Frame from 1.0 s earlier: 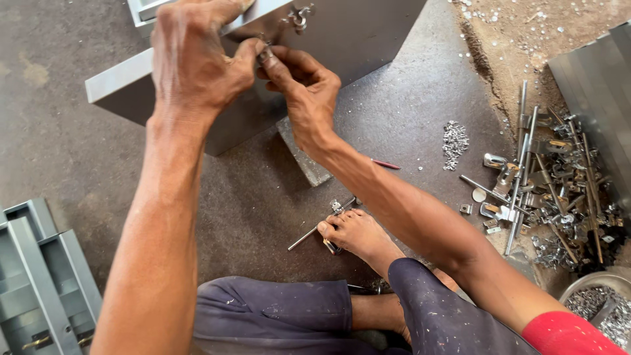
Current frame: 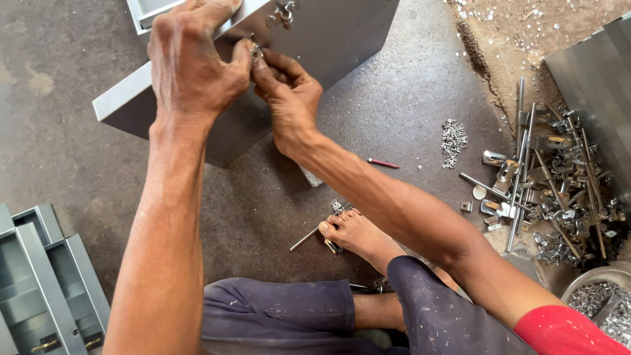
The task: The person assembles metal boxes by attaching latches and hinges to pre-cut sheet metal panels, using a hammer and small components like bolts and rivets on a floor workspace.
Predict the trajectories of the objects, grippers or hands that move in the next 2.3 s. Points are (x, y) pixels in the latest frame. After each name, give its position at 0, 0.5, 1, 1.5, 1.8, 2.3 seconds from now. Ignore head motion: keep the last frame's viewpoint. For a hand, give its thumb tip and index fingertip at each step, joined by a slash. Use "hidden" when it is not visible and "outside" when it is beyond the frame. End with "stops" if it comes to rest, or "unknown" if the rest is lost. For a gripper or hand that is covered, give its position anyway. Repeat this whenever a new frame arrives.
shallow sheet metal box panel: (271, 69) (278, 70) (307, 126) (288, 142) (289, 142) (298, 134)
small metal latch piece: (256, 51) (279, 96) hidden hidden hidden hidden
wooden-handled hammer: hidden hidden hidden (381, 209) (393, 211) (425, 220)
left hand: (238, 40)/(236, 6) (264, 87)/(259, 59) (301, 192)/(303, 186) (319, 211)/(309, 190) (332, 212)/(317, 195) (328, 210)/(300, 192)
right hand: (258, 63)/(262, 53) (299, 100)/(288, 99) (332, 159)/(332, 160) (366, 176)/(376, 155) (378, 184)/(387, 172) (460, 255)/(462, 239)

